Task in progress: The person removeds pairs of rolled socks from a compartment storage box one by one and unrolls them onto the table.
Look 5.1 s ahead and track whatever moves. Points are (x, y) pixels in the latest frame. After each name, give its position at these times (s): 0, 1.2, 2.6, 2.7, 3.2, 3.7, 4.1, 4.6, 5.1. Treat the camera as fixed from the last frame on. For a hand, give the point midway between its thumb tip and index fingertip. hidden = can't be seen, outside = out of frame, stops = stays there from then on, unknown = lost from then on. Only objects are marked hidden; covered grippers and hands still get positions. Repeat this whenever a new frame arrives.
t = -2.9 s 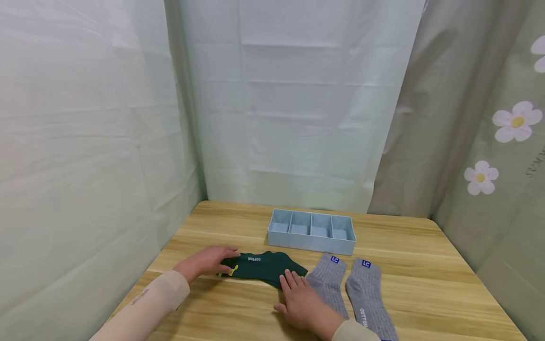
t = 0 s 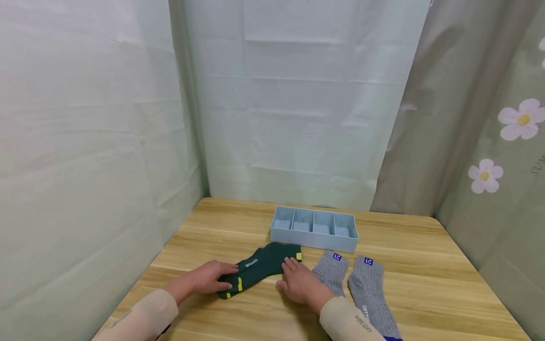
dark green sock with yellow stripes: (230, 292) (229, 300) (240, 316) (241, 317) (258, 318) stops
left hand: (226, 281) (248, 255) (243, 260) (248, 258) (249, 259) (250, 258) (243, 253) (235, 254) (236, 257)
right hand: (270, 275) (244, 291) (242, 299) (240, 302) (255, 304) (258, 303) (264, 285) (273, 272) unknown

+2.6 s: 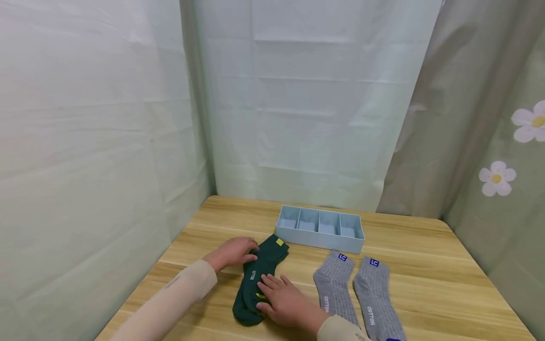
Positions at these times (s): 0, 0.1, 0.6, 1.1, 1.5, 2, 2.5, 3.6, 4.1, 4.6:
dark green sock with yellow stripes: (245, 314) (245, 314) (263, 316) stops
left hand: (248, 258) (253, 256) (254, 257) (255, 256) (249, 251) (241, 252) (242, 255) (242, 254) (235, 248) (238, 253)
right hand: (247, 297) (245, 300) (259, 302) (262, 301) (269, 284) (278, 271) unknown

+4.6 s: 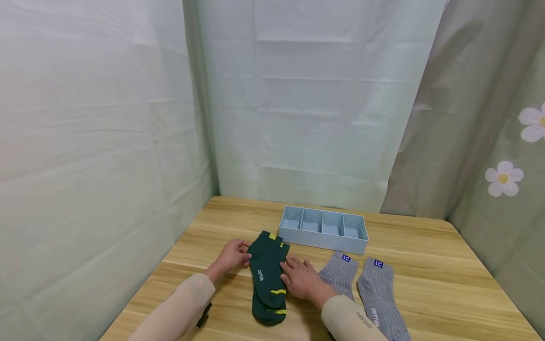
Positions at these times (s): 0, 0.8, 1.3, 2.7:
dark green sock with yellow stripes: (267, 269) (251, 265) (242, 262) (238, 265)
dark green sock with yellow stripes: (268, 314) (264, 298) (269, 281) (267, 275)
left hand: (241, 253) (225, 252) (219, 254) (239, 280)

